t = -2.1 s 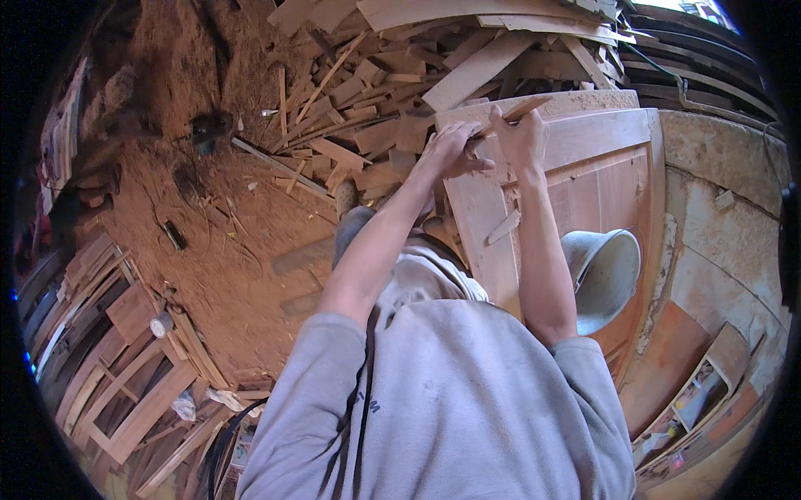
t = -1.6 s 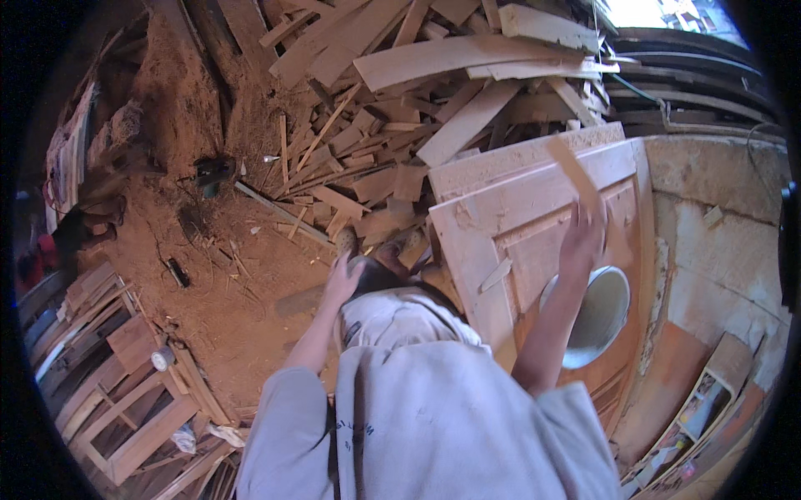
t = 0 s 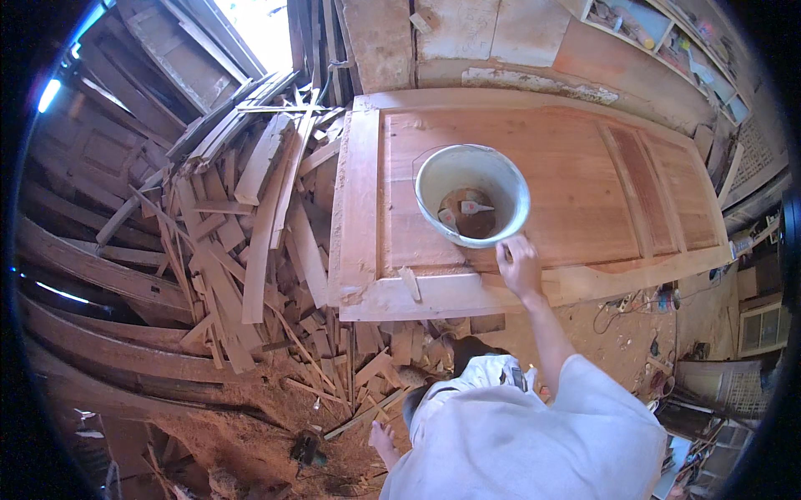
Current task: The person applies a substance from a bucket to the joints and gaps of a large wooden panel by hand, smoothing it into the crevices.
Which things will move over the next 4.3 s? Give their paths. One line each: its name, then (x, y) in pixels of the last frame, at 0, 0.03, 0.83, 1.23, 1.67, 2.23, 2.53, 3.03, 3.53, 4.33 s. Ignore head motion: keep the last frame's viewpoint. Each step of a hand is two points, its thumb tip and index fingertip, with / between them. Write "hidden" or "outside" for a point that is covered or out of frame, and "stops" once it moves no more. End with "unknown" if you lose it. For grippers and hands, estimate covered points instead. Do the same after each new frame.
small white glue bottle: (474, 207) (474, 207) (471, 199) (469, 210) (475, 195) (419, 327) (370, 396) (345, 391) (359, 360) (362, 338)
left hand: (374, 422)/(379, 421) (376, 420)/(382, 419) (376, 393)/(380, 393) (365, 390)/(368, 386) (369, 418)/(373, 412) (320, 369)/(322, 348) (362, 381)/(372, 365) (333, 388)/(347, 378) (297, 364)/(309, 355) (339, 327)/(351, 328)
right hand: (501, 247)/(503, 244) (495, 236)/(495, 234) (481, 200)/(482, 200) (471, 216)/(468, 202) (481, 200)/(481, 189) (427, 334)/(411, 308) (390, 393)/(376, 378) (361, 392)/(349, 380) (361, 367)/(360, 360) (364, 337)/(366, 342)

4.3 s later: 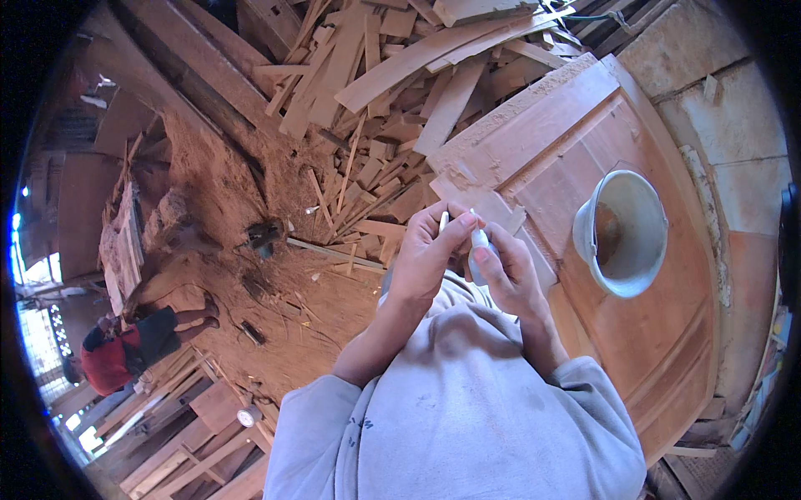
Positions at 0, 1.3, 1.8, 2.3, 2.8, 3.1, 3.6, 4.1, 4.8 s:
small white glue bottle: (479, 247) (561, 225) (575, 245) (618, 227) (618, 227) (618, 227) (618, 227) (618, 227) hidden
small white glue bottle: (587, 221) (587, 221) (587, 221) (587, 221) (622, 218) (645, 217) (686, 227) (683, 232) (483, 229)
left hand: (471, 215)/(477, 226) (542, 162)/(558, 179) (569, 206)/(567, 237) (532, 212)/(535, 205) (486, 195)/(499, 199) (481, 193)/(496, 197) unknown
right hand: (479, 247)/(469, 249) (545, 228)/(537, 212) (561, 233)/(545, 230) (615, 239)/(620, 237) (586, 223)/(589, 215) (648, 219)/(647, 211) (687, 242)/(689, 240) (679, 243)/(684, 229) (480, 234)/(474, 217)

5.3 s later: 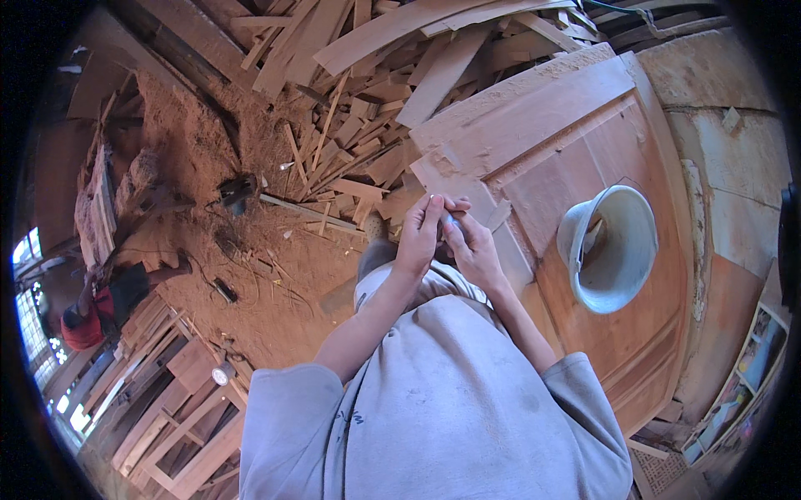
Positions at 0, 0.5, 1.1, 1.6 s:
small white glue bottle: (451, 227) (450, 219) (451, 222) (469, 227)
left hand: (440, 199)/(457, 208) (436, 196)/(452, 200) (432, 198)/(450, 205) (401, 179)/(423, 181)
right hand: (447, 227)/(442, 215) (447, 222)/(438, 211) (446, 227)/(443, 211) (466, 223)/(455, 223)

